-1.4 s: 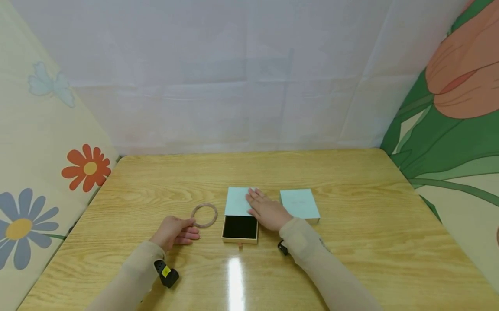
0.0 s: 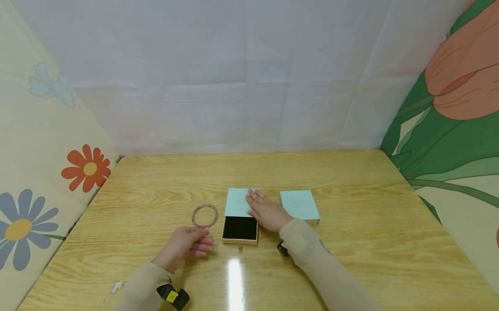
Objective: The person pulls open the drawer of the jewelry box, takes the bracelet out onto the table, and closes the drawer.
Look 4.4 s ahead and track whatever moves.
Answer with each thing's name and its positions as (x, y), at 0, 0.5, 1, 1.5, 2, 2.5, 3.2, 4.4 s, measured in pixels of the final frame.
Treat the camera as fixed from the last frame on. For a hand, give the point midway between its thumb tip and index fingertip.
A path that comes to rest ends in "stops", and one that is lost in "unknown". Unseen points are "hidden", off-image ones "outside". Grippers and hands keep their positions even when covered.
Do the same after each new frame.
left hand: (211, 236) (216, 242) (223, 247) (229, 251) (236, 254) (244, 251) (247, 249) (249, 246)

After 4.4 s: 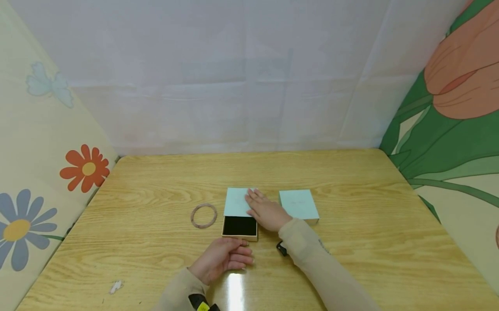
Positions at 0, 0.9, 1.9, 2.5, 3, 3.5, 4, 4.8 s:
left hand: (248, 246) (247, 242) (248, 240) (248, 238) (247, 237) (248, 236) stops

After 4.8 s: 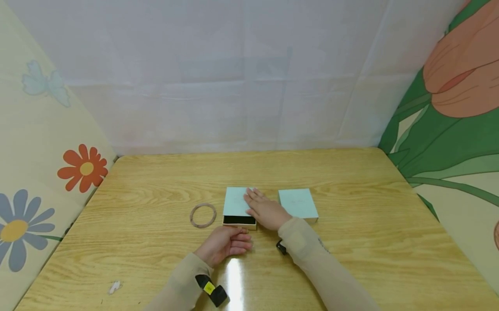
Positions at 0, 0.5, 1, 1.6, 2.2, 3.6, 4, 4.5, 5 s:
left hand: (247, 233) (247, 230) (247, 229) (246, 227) (247, 225) (256, 216) (269, 212) (283, 211) (294, 211)

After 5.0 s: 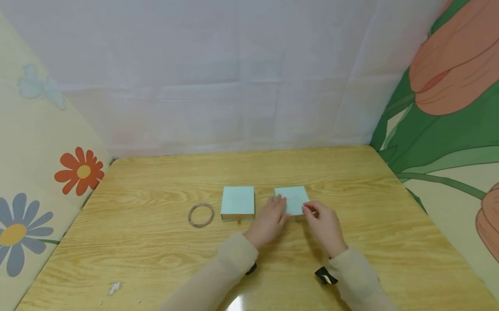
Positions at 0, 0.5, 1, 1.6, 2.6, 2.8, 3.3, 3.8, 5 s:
jewelry box drawer with black lining: (296, 218) (296, 218) (296, 218) (293, 211) stops
right hand: (307, 208) (306, 220) (301, 227) (300, 227) (299, 229) (299, 229) (299, 231) (300, 233) (301, 235)

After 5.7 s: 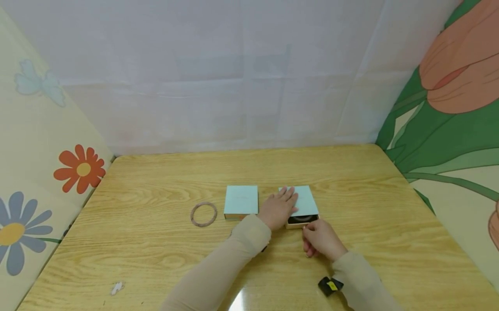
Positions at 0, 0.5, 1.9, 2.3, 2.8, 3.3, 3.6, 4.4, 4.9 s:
right hand: (307, 239) (307, 240) (308, 244) (309, 246) (309, 246) (310, 248) (310, 249) stops

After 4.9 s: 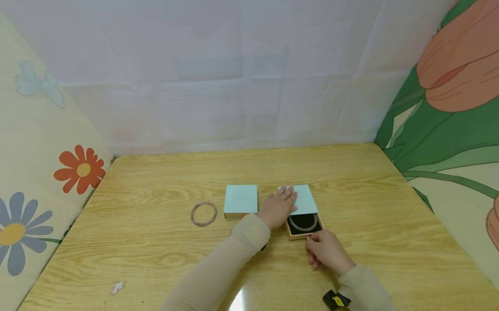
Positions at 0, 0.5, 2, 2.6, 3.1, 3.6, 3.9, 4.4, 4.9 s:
right hand: (310, 251) (311, 252) (312, 256) (313, 254) (308, 231) (301, 231) (300, 233) (301, 235) (302, 230)

